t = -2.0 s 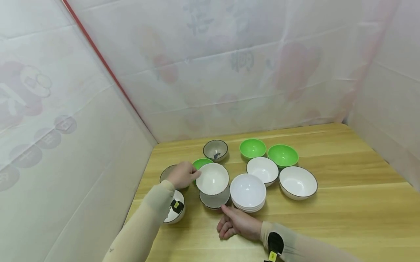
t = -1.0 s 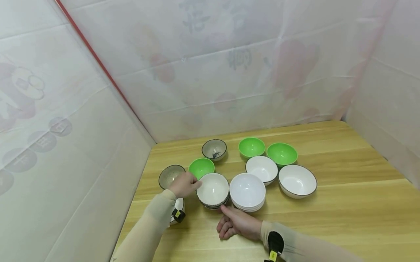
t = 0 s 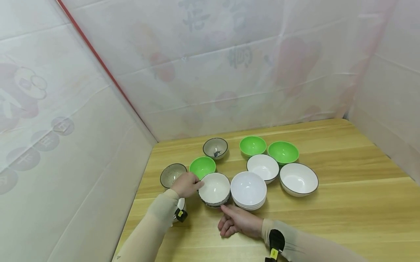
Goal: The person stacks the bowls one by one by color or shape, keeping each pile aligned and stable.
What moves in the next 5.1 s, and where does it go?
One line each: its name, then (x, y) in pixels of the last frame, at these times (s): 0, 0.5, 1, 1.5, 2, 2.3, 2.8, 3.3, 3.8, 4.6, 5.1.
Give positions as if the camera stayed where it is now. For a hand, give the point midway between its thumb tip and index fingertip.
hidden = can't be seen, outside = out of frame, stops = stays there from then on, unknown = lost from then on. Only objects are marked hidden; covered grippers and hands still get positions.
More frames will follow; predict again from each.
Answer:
white bowl with black rim: (299, 179) (299, 179) (299, 179) (299, 179) (299, 179) (299, 179) (299, 179) (298, 180) (295, 186) (285, 185) (282, 185)
left hand: (201, 189) (201, 189) (201, 189) (206, 187) (252, 210) (280, 219) (294, 212) (290, 204) (288, 203) (283, 205) (282, 205)
right hand: (223, 217) (223, 217) (223, 217) (249, 237) (303, 174) (321, 159) (313, 166) (313, 168) (307, 173) (298, 173) (296, 172)

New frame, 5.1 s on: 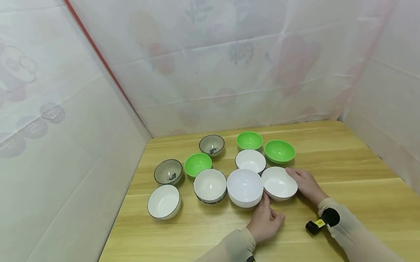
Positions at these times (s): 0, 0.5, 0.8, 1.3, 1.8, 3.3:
white bowl with black rim: (279, 183) (278, 183) (278, 182) (281, 182) (288, 191) hidden
right hand: (292, 171) (290, 171) (294, 171) (299, 180) (301, 182) unknown

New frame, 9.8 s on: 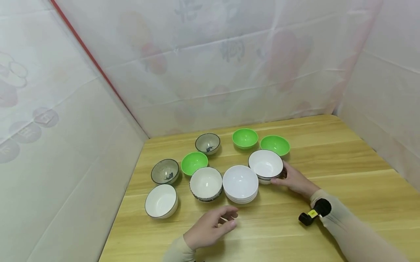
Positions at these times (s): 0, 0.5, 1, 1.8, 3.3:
left hand: (239, 218) (163, 187) (148, 198) (148, 208) unknown

